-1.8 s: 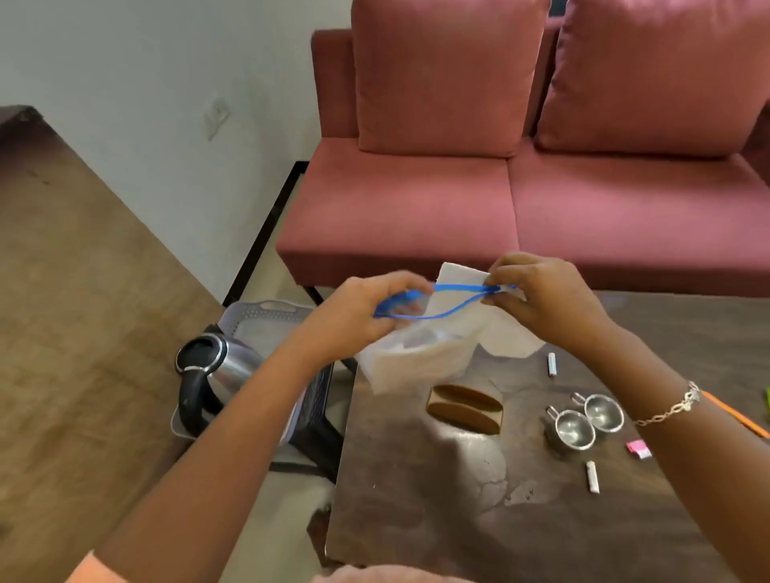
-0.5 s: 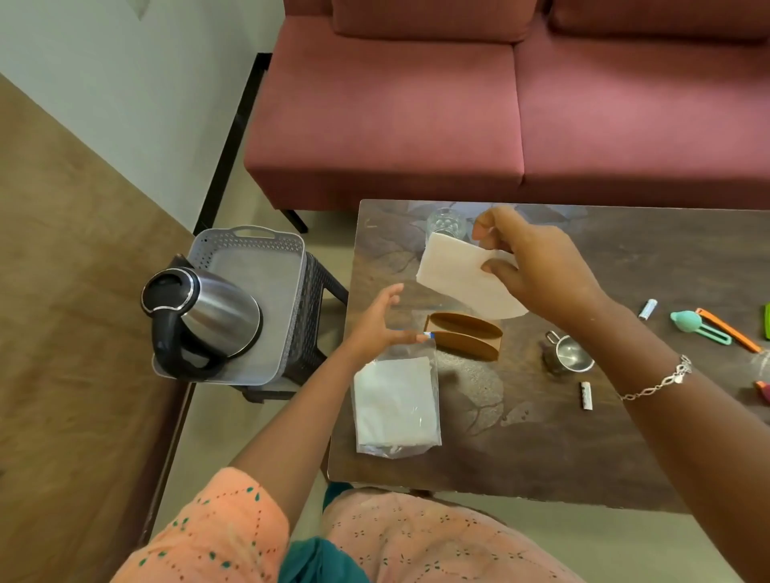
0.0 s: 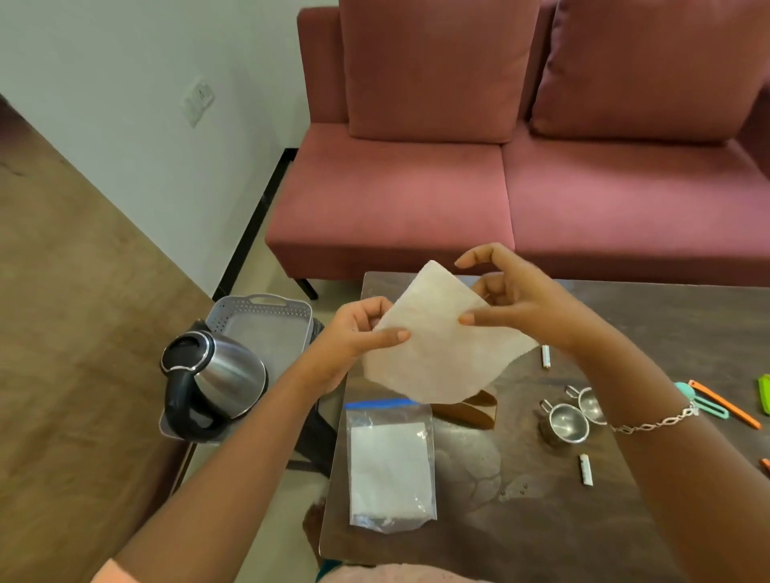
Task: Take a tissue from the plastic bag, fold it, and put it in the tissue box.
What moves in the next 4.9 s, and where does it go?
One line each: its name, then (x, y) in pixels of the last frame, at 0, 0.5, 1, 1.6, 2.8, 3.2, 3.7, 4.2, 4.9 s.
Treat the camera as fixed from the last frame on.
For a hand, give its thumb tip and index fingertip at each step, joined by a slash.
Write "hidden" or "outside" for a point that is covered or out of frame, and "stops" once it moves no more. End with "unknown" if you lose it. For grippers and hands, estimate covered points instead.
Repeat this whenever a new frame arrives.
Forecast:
white tissue: (443, 337) (429, 334) (444, 345) (446, 331) (466, 344) (455, 339) (452, 360) (441, 392) (437, 398)
brown wooden tissue holder: (468, 412) (468, 412) (468, 412) (468, 412) (468, 412) (468, 412) (468, 412) (468, 412) (453, 392)
left hand: (408, 337)/(407, 324) (400, 326)/(396, 297) (398, 349)/(397, 315) (393, 323)/(397, 319) (456, 308)/(464, 294) (444, 313)/(448, 299) (422, 382)/(406, 334) (430, 418)/(430, 363) (437, 421)/(436, 371)
right hand: (459, 327)/(454, 273) (496, 321)/(484, 316) (518, 312)/(523, 294) (518, 307)/(520, 308) (518, 270)/(472, 289) (487, 328)/(486, 322) (495, 356)/(489, 355) (470, 389)/(465, 385) (455, 416)/(462, 367)

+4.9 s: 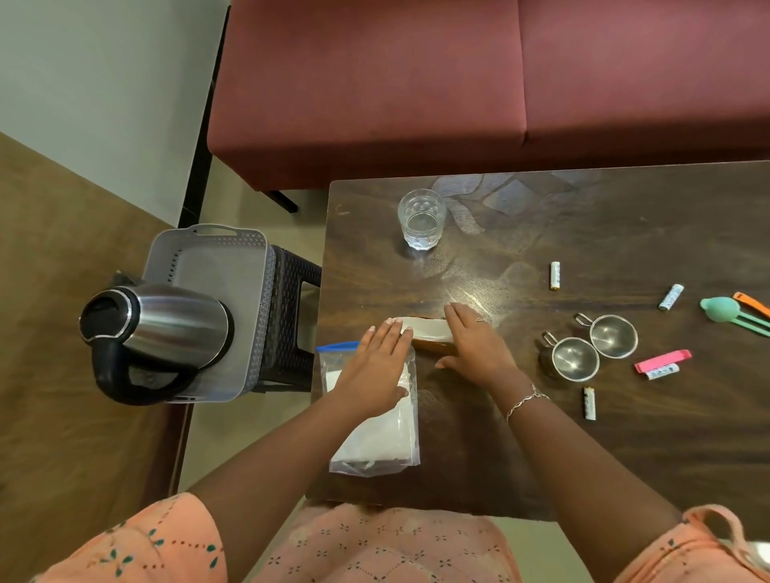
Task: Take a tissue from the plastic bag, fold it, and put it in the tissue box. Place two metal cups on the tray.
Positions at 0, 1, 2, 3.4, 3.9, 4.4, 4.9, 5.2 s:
white tissue: (425, 329) (489, 235) (508, 216) stops
brown wooden tissue holder: (431, 344) (495, 246) (499, 231) (506, 238) stops
small steel cup: (574, 359) (574, 359) (574, 359) (574, 359) (566, 368) (490, 347) (341, 305) (180, 255)
small steel cup: (612, 337) (612, 337) (612, 337) (612, 337) (612, 337) (623, 353) (418, 310) (260, 264)
left hand: (413, 377)/(411, 317) (453, 300)/(449, 237) (432, 366)/(423, 310) (542, 331)/(555, 332) (535, 364)/(532, 369) (473, 373)/(483, 383) (329, 336)/(336, 343) (189, 289)/(194, 294)
right hand: (438, 363)/(447, 304) (524, 242)/(518, 219) (518, 251)/(531, 213) (587, 324)/(576, 327) (642, 327)/(638, 332) (632, 391)/(641, 391) (390, 344)/(391, 343) (247, 302)/(245, 300)

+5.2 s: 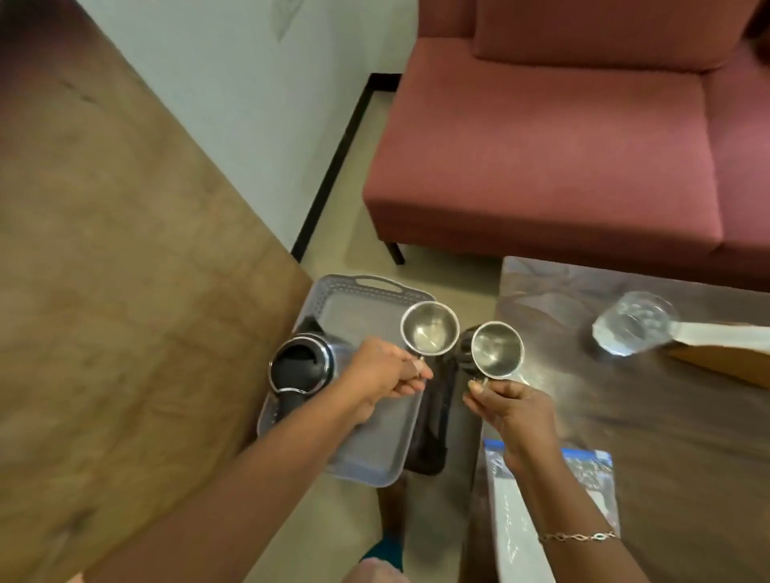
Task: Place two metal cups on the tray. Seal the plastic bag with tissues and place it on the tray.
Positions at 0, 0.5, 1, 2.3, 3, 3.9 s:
clear zip bag of tissues with blue seal: (547, 511) (547, 511) (547, 511) (547, 511) (547, 511) (742, 493)
small steel cup: (430, 328) (320, 257) (331, 293) (342, 304) stops
small steel cup: (493, 350) (378, 292) (372, 300) (381, 312) stops
left hand: (420, 364)/(432, 374) (313, 290)/(319, 294) (327, 326)/(330, 324) (423, 370)/(433, 364) (568, 552)/(564, 478) (611, 483)/(532, 409)
right hand: (468, 389)/(472, 388) (364, 325)/(371, 323) (361, 332)/(367, 328) (523, 411)/(528, 402) (600, 501)/(612, 500) outside

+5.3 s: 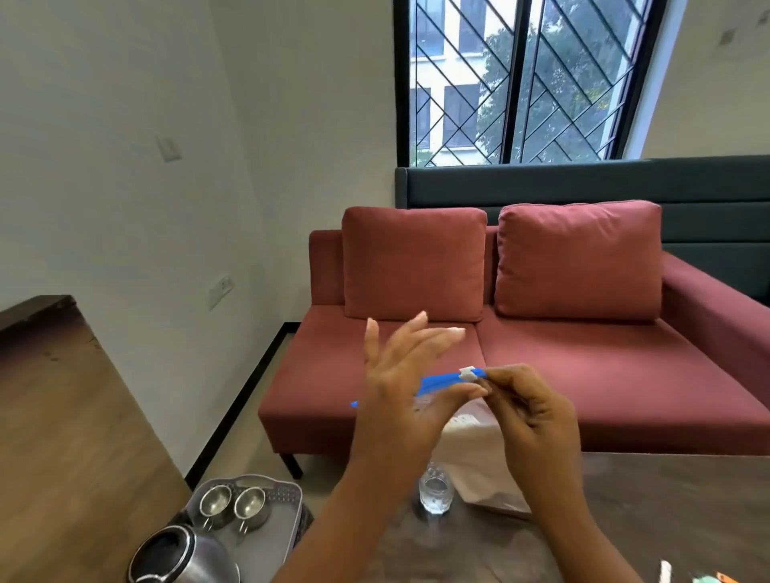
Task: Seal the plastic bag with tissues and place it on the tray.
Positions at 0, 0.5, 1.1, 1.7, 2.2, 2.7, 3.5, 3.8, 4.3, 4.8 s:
clear zip bag of tissues with blue seal: (472, 447) (469, 467) (460, 475) (489, 446) (506, 444) (481, 410) (443, 393) (445, 397) (361, 425) (248, 453)
left hand: (485, 377)/(469, 333) (476, 377)/(471, 384) (474, 391)/(469, 394) (440, 406)/(437, 411) (423, 399)/(421, 401) (435, 388)/(424, 359) (385, 350)/(382, 344) (392, 375)/(394, 346) (328, 376)/(329, 380) (209, 439)/(214, 432)
right hand: (477, 383)/(468, 377) (480, 385)/(475, 380) (485, 384)/(478, 392) (561, 355)/(550, 369) (597, 349)/(589, 358) (600, 318)/(591, 325) (501, 358)/(512, 343) (489, 366)/(492, 345) (407, 416)/(413, 386) (291, 443)/(289, 439)

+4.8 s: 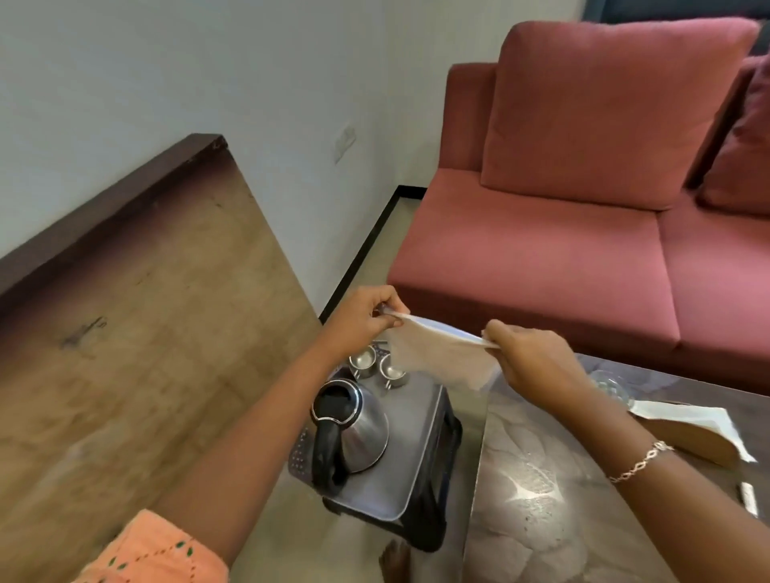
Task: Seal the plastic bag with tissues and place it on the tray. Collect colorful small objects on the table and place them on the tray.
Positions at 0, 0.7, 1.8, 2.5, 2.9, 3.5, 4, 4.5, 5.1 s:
clear zip bag of tissues with blue seal: (443, 351) (357, 363) (371, 385) stops
left hand: (393, 324)/(401, 319) (320, 353)/(328, 352) (358, 359)/(359, 368) (341, 348)/(339, 368) (340, 345)/(345, 352) (439, 417)/(424, 383) outside/(668, 512) outside outside
right hand: (486, 347)/(484, 342) (378, 373)/(377, 367) (378, 357)/(377, 363) (385, 386)/(372, 410) (391, 388)/(395, 401) (480, 436)/(502, 398) outside outside outside

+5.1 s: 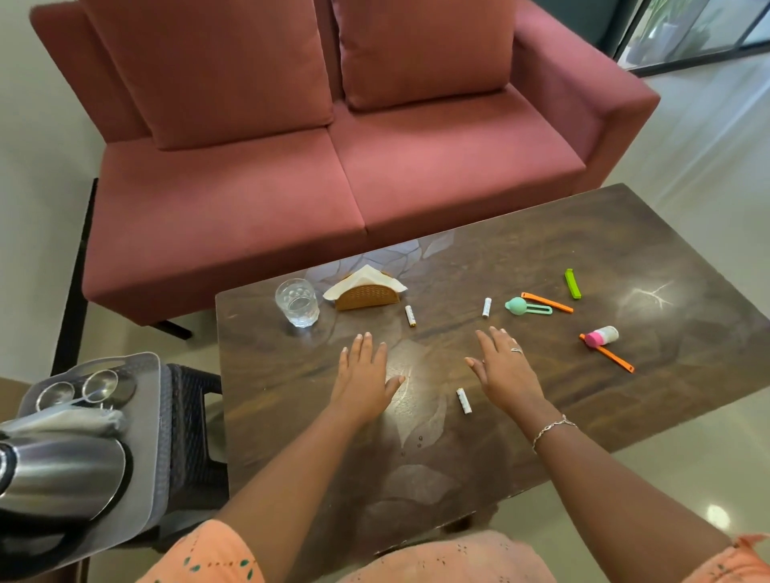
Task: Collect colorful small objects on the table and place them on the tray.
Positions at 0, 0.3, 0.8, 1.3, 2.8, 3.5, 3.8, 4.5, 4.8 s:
small white bottle with pink cap: (602, 337) (602, 337) (602, 337) (588, 341) (355, 350) (118, 487) (116, 505) (112, 512) (111, 515)
mint green scoop clip: (525, 307) (525, 307) (525, 307) (525, 307) (275, 389) (75, 544) (69, 560) (119, 486) (142, 465)
left hand: (400, 369)/(382, 335) (428, 362)/(411, 333) (509, 344)/(493, 329) (520, 331)/(508, 327) (280, 406)/(263, 393) (94, 568)/(54, 558) outside/(47, 577) (124, 510)/(100, 499) (125, 499)/(124, 487)
right hand: (468, 355)/(480, 329) (501, 361)/(507, 342) (610, 344)/(602, 337) (599, 342)/(597, 339) (353, 358)/(348, 344) (115, 492)/(107, 485) (110, 506)/(108, 497) (156, 447)/(140, 424) (191, 431)/(188, 406)

